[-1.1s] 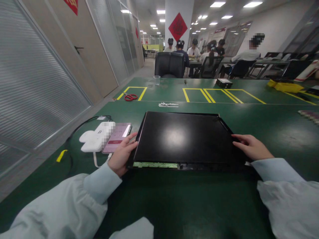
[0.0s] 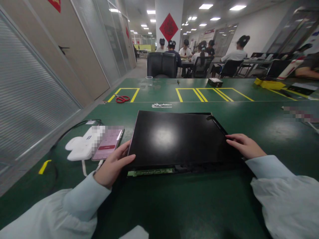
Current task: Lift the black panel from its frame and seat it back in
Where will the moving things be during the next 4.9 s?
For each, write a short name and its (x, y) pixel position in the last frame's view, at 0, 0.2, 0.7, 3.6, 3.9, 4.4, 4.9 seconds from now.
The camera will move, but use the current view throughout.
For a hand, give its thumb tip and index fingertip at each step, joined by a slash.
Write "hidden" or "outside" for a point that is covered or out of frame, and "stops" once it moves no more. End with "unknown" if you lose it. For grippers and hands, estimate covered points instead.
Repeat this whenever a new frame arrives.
black flat display panel: (177, 137) (177, 137) (177, 133) hidden hidden (242, 109) (194, 124)
left hand: (137, 152)/(139, 141) (136, 154)/(136, 140) (131, 154)/(135, 136) (144, 169)/(152, 157) (144, 169)/(152, 157) (137, 153)/(138, 141) (126, 142)/(130, 135)

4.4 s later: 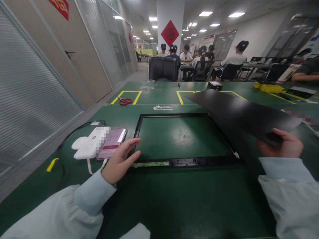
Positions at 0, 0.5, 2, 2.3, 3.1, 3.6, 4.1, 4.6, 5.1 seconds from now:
black flat display panel: (240, 111) (194, 125) (177, 133) (177, 133) (178, 134) (178, 133) (179, 135) stops
left hand: (140, 151)/(141, 141) (130, 141)/(134, 135) (135, 149)/(139, 137) (138, 149)/(140, 136) (140, 150)/(136, 135) (139, 147)/(137, 136) (141, 151)/(140, 142) (142, 152)/(140, 143) (141, 150)/(142, 143)
right hand: (270, 131)/(278, 126) (246, 129)/(250, 125) (227, 131)/(226, 130) (227, 132)/(227, 130) (222, 136)/(223, 135) (222, 139)/(222, 137) (223, 139)/(223, 139) stops

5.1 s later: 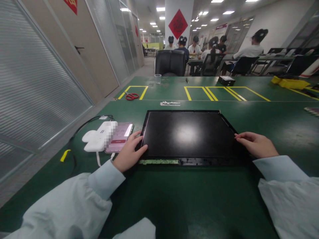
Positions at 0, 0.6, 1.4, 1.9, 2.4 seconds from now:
left hand: (147, 145)/(148, 139) (145, 144)/(148, 139) (141, 146)/(142, 135) (142, 146)/(144, 133) (142, 143)/(138, 134)

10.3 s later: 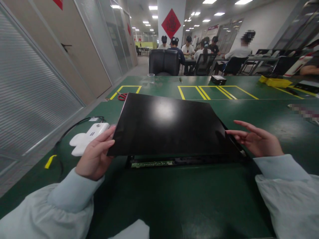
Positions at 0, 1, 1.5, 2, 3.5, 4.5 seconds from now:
black flat display panel: (172, 125) (178, 130) (179, 131) stops
left hand: (119, 140)/(121, 126) (138, 146)/(136, 137) (140, 146)/(140, 137) (141, 147)/(140, 138) (139, 150)/(139, 139) (139, 150)/(140, 139)
right hand: (244, 125)/(234, 122) (242, 125)/(236, 126) (240, 126)/(235, 127) (230, 132)/(229, 132) (229, 135)/(229, 135) (229, 134)/(230, 135)

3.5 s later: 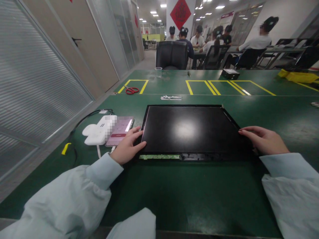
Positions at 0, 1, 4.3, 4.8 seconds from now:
black flat display panel: (188, 128) (188, 128) (197, 127) (197, 127)

